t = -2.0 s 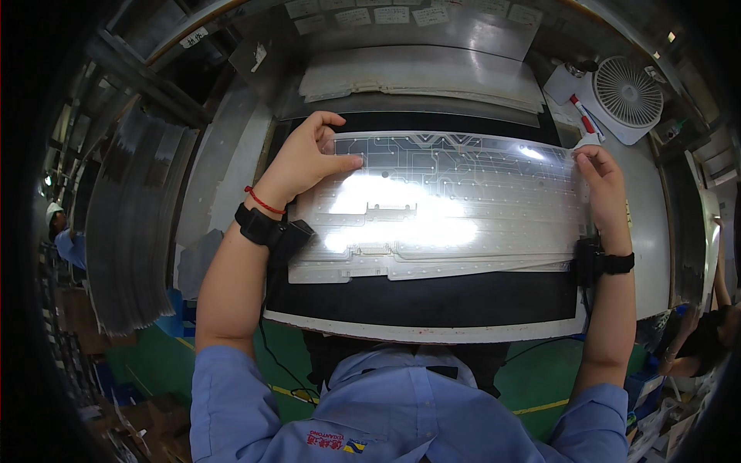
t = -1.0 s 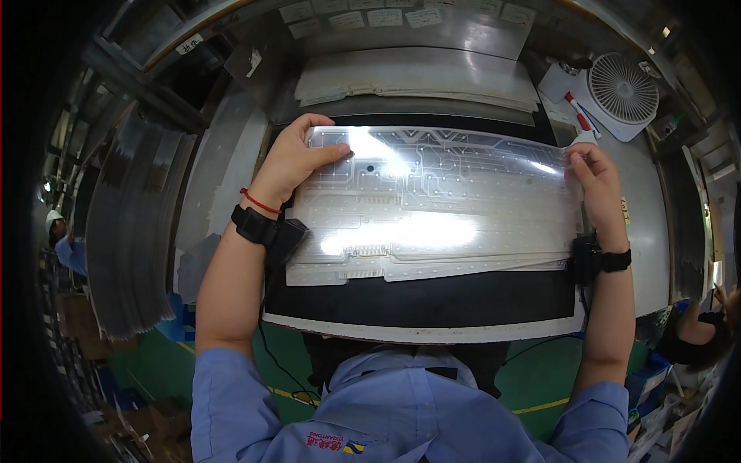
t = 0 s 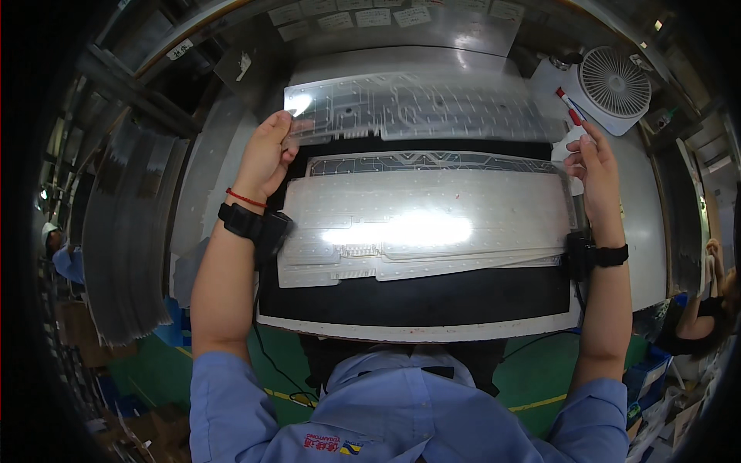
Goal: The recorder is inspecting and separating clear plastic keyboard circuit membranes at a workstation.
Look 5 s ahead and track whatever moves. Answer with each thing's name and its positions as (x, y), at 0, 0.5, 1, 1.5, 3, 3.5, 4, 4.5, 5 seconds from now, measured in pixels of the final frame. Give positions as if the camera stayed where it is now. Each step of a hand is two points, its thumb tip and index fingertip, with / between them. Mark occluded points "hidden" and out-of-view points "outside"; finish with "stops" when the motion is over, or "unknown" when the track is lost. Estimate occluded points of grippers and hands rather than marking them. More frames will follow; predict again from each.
clear keyboard circuit membrane: (423, 110) (407, 75) hidden hidden hidden hidden hidden hidden hidden
clear keyboard circuit membrane: (440, 189) (437, 192) (439, 201) (439, 172) (438, 153) (435, 149) (435, 157) (436, 165) (438, 164)
left hand: (286, 111)/(301, 111) (299, 120)/(309, 122) (319, 151)/(325, 138) (327, 151)/(336, 143) (324, 142)/(336, 139) (308, 123)/(319, 121) (306, 116)/(313, 120) (310, 130)/(316, 134) (309, 129)/(316, 135)
right hand: (583, 138)/(574, 125) (552, 168)/(549, 161) (551, 170)/(551, 168) (560, 156)/(560, 158) stops

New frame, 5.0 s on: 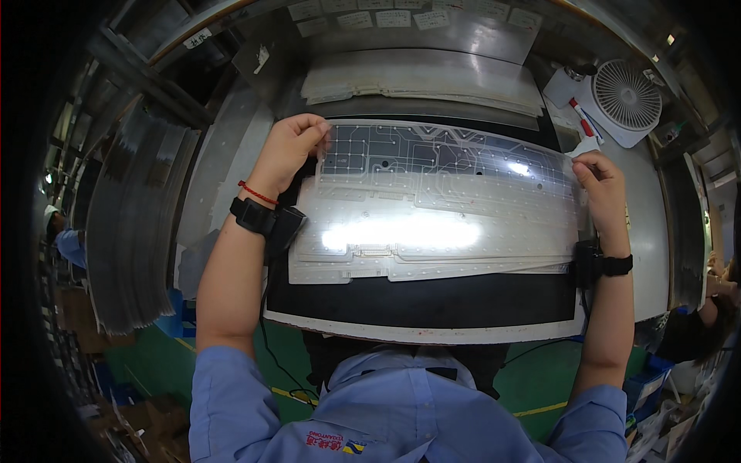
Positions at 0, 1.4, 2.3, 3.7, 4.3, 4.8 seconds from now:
clear keyboard circuit membrane: (450, 168) (451, 168) (454, 157) (452, 162) (451, 134) (456, 129)
left hand: (326, 125)/(332, 132) (323, 117)/(334, 130) (328, 122)/(339, 130) (319, 112)/(330, 121) stops

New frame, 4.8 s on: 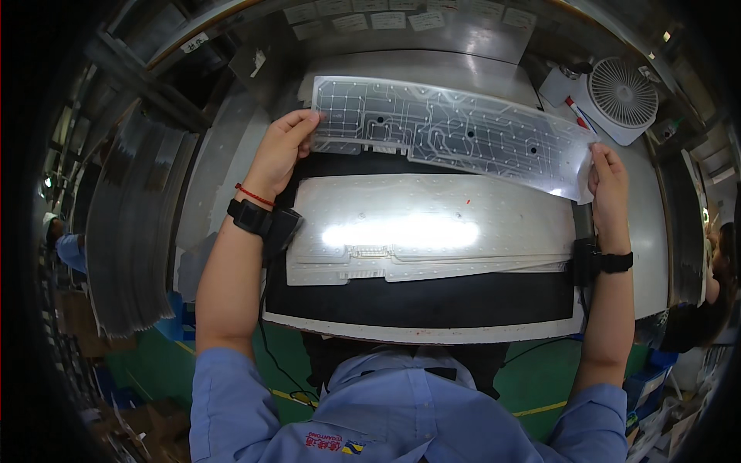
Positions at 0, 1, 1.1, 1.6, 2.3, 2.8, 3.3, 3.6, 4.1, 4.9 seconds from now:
clear keyboard circuit membrane: (452, 130) (446, 142) (443, 142) (440, 142) (442, 144) (443, 144) (443, 142) (444, 142) (448, 141) (452, 131)
left hand: (311, 116)/(323, 121) (329, 127)/(334, 118) (332, 136)/(334, 123) (332, 133)/(325, 119) (336, 137)/(330, 122) (337, 142)/(328, 123) (322, 128)/(325, 120) (299, 113)/(314, 114) (303, 113)/(314, 114) (307, 114)/(316, 118)
right hand: (598, 148)/(587, 149) (586, 154)/(583, 147) (584, 154)/(582, 147) (582, 154)/(580, 148) (583, 153)/(581, 146) (585, 153)/(583, 144) (586, 152)/(584, 142) stops

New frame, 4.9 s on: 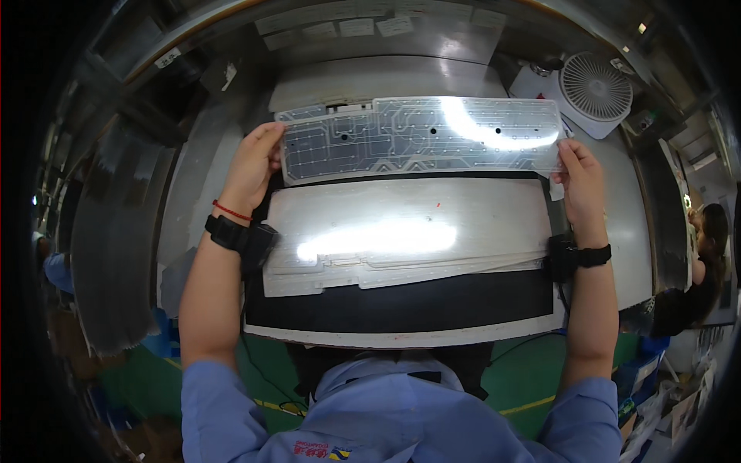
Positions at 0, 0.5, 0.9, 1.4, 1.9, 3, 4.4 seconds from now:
clear keyboard circuit membrane: (420, 135) (422, 138) (422, 135) (392, 85) hidden hidden hidden
clear keyboard circuit membrane: (408, 221) (408, 221) (408, 221) (408, 221) (415, 202) (406, 228) (405, 228)
left hand: (277, 126)/(286, 129) (278, 124)/(287, 125) (277, 129)/(284, 128) (260, 120)/(273, 123) (284, 127)/(298, 133) (311, 159)/(320, 158) (310, 158)/(319, 155)
right hand: (562, 143)/(555, 141) (565, 145)/(562, 134) (564, 146)/(561, 131) (524, 189)/(521, 171) (543, 158)/(538, 155) (474, 257)/(462, 247) (471, 259)/(461, 249)

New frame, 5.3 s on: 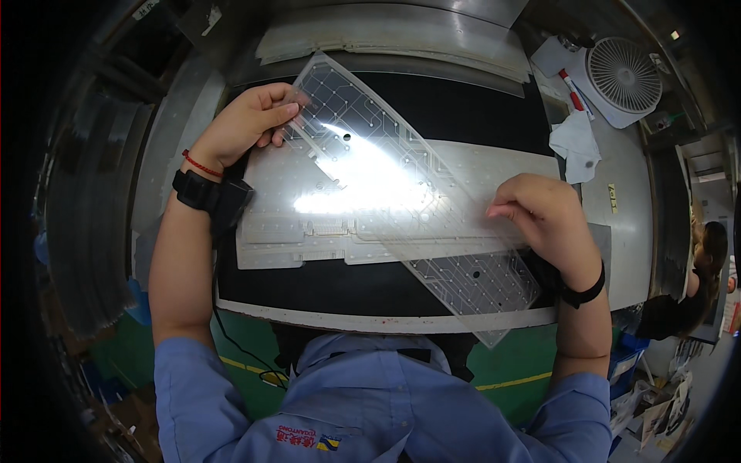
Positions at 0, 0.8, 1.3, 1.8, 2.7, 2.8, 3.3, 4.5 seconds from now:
right hand: (496, 216)/(501, 204) (465, 257)/(453, 226) (476, 266)/(466, 223) (453, 258)/(443, 215) (464, 269)/(449, 223) (466, 270)/(452, 228) (467, 261)/(459, 237) (473, 263)/(460, 233)

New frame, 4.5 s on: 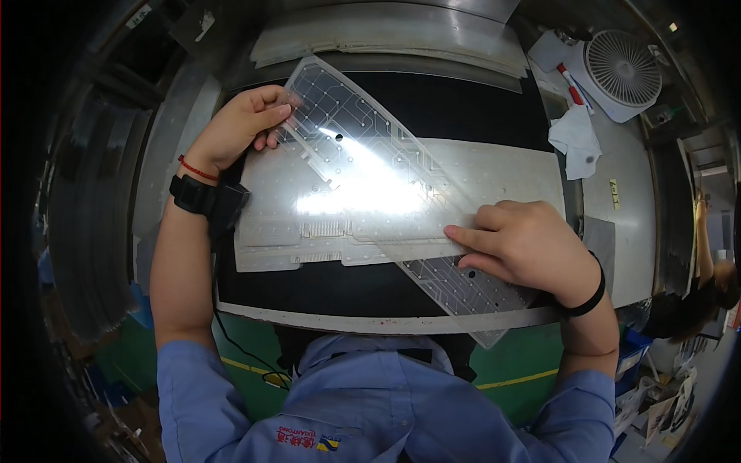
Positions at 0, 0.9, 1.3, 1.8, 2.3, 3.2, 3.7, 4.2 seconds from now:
clear keyboard circuit membrane: (396, 193) (396, 188) (395, 169) (390, 174) (390, 179) (397, 175) (396, 174) (392, 45)
left hand: (291, 107)/(299, 108) (286, 102)/(295, 103) (269, 82)/(285, 81) (253, 70)/(272, 65) (259, 73)/(276, 69) (274, 84)/(284, 90) (271, 86)/(281, 96) (240, 68)/(253, 69)
right hand: (471, 262)/(458, 232) (477, 226)/(483, 196) (489, 198)/(484, 182) (485, 199)/(477, 186) (484, 200)/(474, 178) (469, 245)/(457, 212) (510, 198)/(509, 174) (581, 123)/(571, 112)

